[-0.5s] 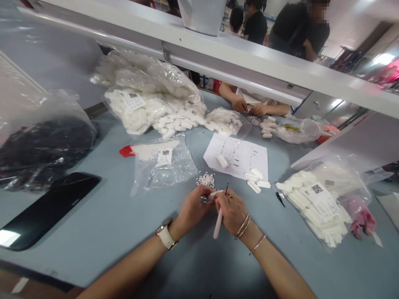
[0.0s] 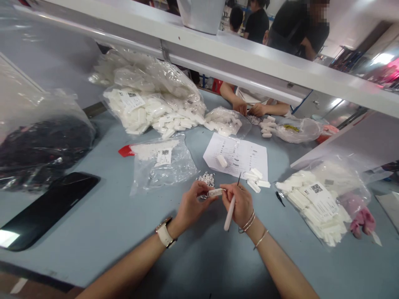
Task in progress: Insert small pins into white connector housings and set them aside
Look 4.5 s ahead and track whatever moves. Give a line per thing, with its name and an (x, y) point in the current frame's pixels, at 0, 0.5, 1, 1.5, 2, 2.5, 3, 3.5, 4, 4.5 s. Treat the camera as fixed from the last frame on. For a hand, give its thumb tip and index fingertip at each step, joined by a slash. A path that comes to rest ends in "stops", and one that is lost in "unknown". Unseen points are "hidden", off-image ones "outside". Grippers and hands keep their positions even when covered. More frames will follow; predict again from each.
white connector housing: (215, 193) (214, 196) (214, 195) (213, 194) (211, 190) (209, 184) (211, 187) stops
pale pink-handled pick tool: (231, 209) (228, 211) (229, 213) (224, 219) (227, 212) (226, 206) (235, 201) (233, 206) (229, 210) (229, 214)
left hand: (215, 195)/(208, 191) (217, 197)/(209, 192) (216, 198)/(209, 192) (215, 195)/(207, 189) (213, 191)/(204, 188) (209, 187)/(200, 184) (211, 190)/(205, 186) (214, 194)/(209, 188) (215, 196)/(208, 192) (214, 193)/(202, 187)
right hand: (224, 192)/(223, 199) (222, 194)/(222, 203) (219, 196)/(225, 205) (219, 198)/(214, 205) (224, 196)/(217, 194) (223, 194)/(223, 199) (226, 188)/(233, 193) (221, 189)/(231, 196) (219, 194)/(225, 204) (220, 197)/(214, 194)

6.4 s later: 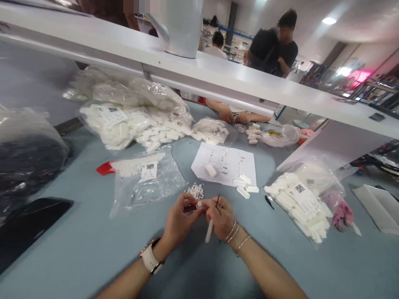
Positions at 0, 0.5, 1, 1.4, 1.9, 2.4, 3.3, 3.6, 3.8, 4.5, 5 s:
white connector housing: (199, 204) (200, 195) (195, 192) (199, 194) (201, 201) (202, 202) (199, 194) stops
pale pink-handled pick tool: (211, 225) (219, 219) (221, 211) (225, 210) (223, 216) (220, 216) (219, 211) (209, 223) (211, 223) (215, 218) (219, 214)
left hand: (203, 206)/(193, 202) (199, 199)/(190, 194) (194, 195)/(183, 190) (197, 198)/(188, 191) (203, 204)/(201, 198) (204, 205)/(197, 198) (197, 199)/(187, 193) (197, 198)/(185, 193) (197, 197)/(185, 192) (197, 197)/(186, 192) (197, 198)/(190, 192)
right hand: (207, 210)/(203, 215) (212, 201)/(209, 201) (212, 202)/(218, 206) (213, 199)/(222, 204) (211, 200)/(221, 208) (210, 202)/(218, 209) (209, 198)/(215, 205) (204, 208)/(201, 210) (206, 206)/(206, 212) (208, 206)/(210, 211) (212, 202)/(218, 207)

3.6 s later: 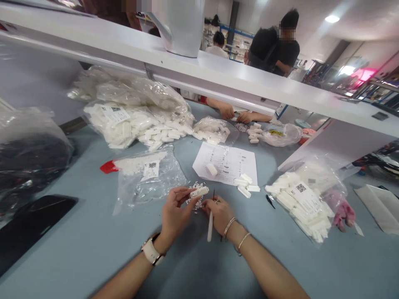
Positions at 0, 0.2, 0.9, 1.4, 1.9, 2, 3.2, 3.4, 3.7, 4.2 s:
white connector housing: (199, 192) (199, 192) (199, 192) (201, 193) (205, 198) (205, 198) (208, 202) (208, 202) (207, 201) (201, 192)
pale pink-handled pick tool: (211, 222) (212, 221) (216, 216) (220, 213) (227, 209) (226, 211) (230, 203) (230, 201) (230, 203) (214, 219)
left hand: (198, 196)/(187, 191) (198, 196)/(187, 191) (198, 196)/(188, 191) (199, 196)/(191, 191) (203, 202)/(196, 195) (203, 202)/(197, 195) (206, 206)/(199, 199) (206, 206)/(199, 199) (206, 205)/(199, 198) (198, 197)/(191, 191)
right hand: (205, 207)/(202, 209) (208, 205)/(207, 211) (210, 205)/(211, 209) (214, 201)/(219, 206) (215, 197)/(226, 201) (214, 198)/(225, 202) (211, 201)/(224, 199) (211, 201)/(225, 200) (210, 199)/(224, 201) (208, 206)/(209, 213)

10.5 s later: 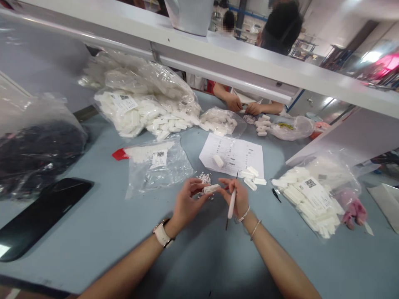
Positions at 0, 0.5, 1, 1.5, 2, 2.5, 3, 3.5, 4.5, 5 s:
pale pink-handled pick tool: (233, 202) (237, 196) (221, 209) (235, 197) (234, 197) (235, 197) (238, 197) (218, 210) (231, 202) (232, 199)
right hand: (220, 188)/(231, 193) (220, 188)/(231, 191) (217, 195)/(218, 203) (223, 185)/(232, 190) (219, 187)/(231, 190) (219, 187)/(232, 190) (220, 186)/(231, 190) (214, 198)/(218, 203) (216, 188)/(229, 193) (217, 189)/(229, 191)

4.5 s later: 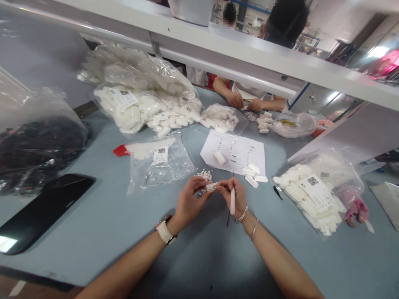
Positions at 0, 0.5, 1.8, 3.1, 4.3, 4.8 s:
white connector housing: (212, 186) (214, 186) (211, 183) (213, 185) (207, 179) (207, 179)
pale pink-handled pick tool: (233, 199) (233, 196) (230, 200) (235, 194) (223, 202) (223, 203)
left hand: (212, 190)/(204, 182) (212, 191)/(203, 183) (210, 187)/(201, 180) (212, 191)/(202, 182) (207, 183)/(194, 177) (207, 182)/(194, 177)
right hand: (217, 185)/(230, 190) (218, 186)/(230, 188) (221, 184)/(231, 192) (218, 186)/(231, 188) (218, 190)/(220, 196) (218, 194)/(221, 197)

